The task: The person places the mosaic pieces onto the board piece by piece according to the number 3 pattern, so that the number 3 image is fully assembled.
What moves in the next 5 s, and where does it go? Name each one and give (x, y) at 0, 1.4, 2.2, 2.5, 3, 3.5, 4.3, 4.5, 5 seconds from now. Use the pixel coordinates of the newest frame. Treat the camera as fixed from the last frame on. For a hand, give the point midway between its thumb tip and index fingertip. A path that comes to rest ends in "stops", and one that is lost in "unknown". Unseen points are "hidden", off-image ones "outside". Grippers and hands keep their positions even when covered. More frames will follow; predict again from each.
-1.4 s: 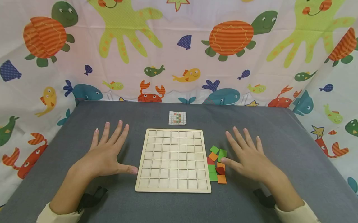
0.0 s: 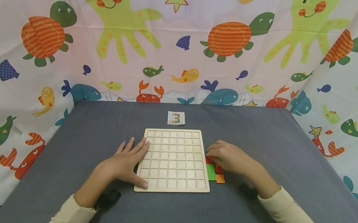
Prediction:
orange square tile: hidden (203, 146) (190, 142) (186, 140) (179, 140) (171, 139) (165, 140) stops
right hand: (210, 159) (200, 149) (189, 143) (185, 142) (178, 142) (171, 141) (167, 142) (170, 140) (199, 144)

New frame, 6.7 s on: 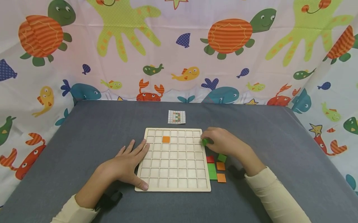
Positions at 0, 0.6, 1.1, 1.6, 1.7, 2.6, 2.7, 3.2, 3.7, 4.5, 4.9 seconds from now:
green square tile: (205, 142) (196, 141) (187, 141) (176, 140) stops
right hand: (205, 143) (195, 142) (188, 142) (178, 141) (177, 141) (193, 150) (205, 156) (210, 152) (211, 148) stops

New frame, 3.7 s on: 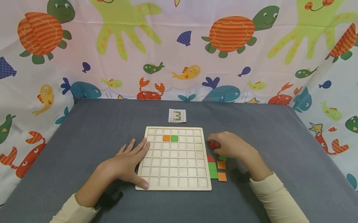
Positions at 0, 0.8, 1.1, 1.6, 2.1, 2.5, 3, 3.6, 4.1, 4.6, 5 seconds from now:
red quarter-circle tile: (213, 145) (212, 146) (212, 145) (204, 142) (196, 139) (190, 138) (184, 138) stops
right hand: (212, 147) (211, 146) (210, 146) (203, 143) (194, 141) (189, 141) (184, 140) (183, 140) (182, 141) (190, 141) (216, 142)

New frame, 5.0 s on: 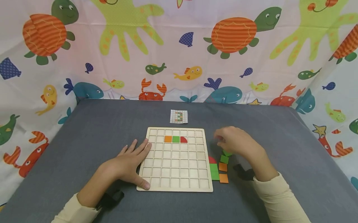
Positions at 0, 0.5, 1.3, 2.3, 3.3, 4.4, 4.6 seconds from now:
green square tile: (228, 153) (224, 151) (219, 148) (212, 143) (195, 144) (184, 147) (184, 147)
right hand: (217, 143) (223, 151) (220, 149) (210, 143) (196, 146) (186, 149) (185, 149)

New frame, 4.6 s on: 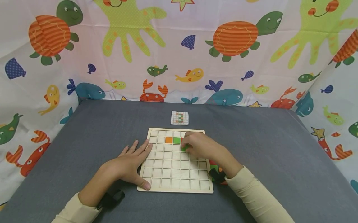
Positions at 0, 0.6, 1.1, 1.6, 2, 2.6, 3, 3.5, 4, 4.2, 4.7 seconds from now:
orange square tile: (223, 169) (223, 169) (223, 169) (222, 159) (221, 158) (220, 159) (219, 158) (216, 157) (214, 158) (212, 158) (203, 156)
green square tile: (227, 163) (227, 163) (227, 163) (226, 156) (226, 161) (225, 172) stops
right hand: (186, 150) (202, 152) (225, 167) (224, 161) (224, 160) (220, 159) (220, 158) (217, 159) (216, 159) (214, 159) (206, 158)

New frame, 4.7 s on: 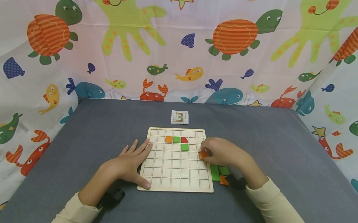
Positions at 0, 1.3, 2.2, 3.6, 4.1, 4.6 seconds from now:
orange square tile: (203, 155) (187, 154) stops
green square tile: (224, 170) (224, 170) (224, 170) (224, 170) (223, 167) (221, 161)
right hand: (206, 157) (189, 156) (187, 157) (220, 164) (222, 169) (221, 161)

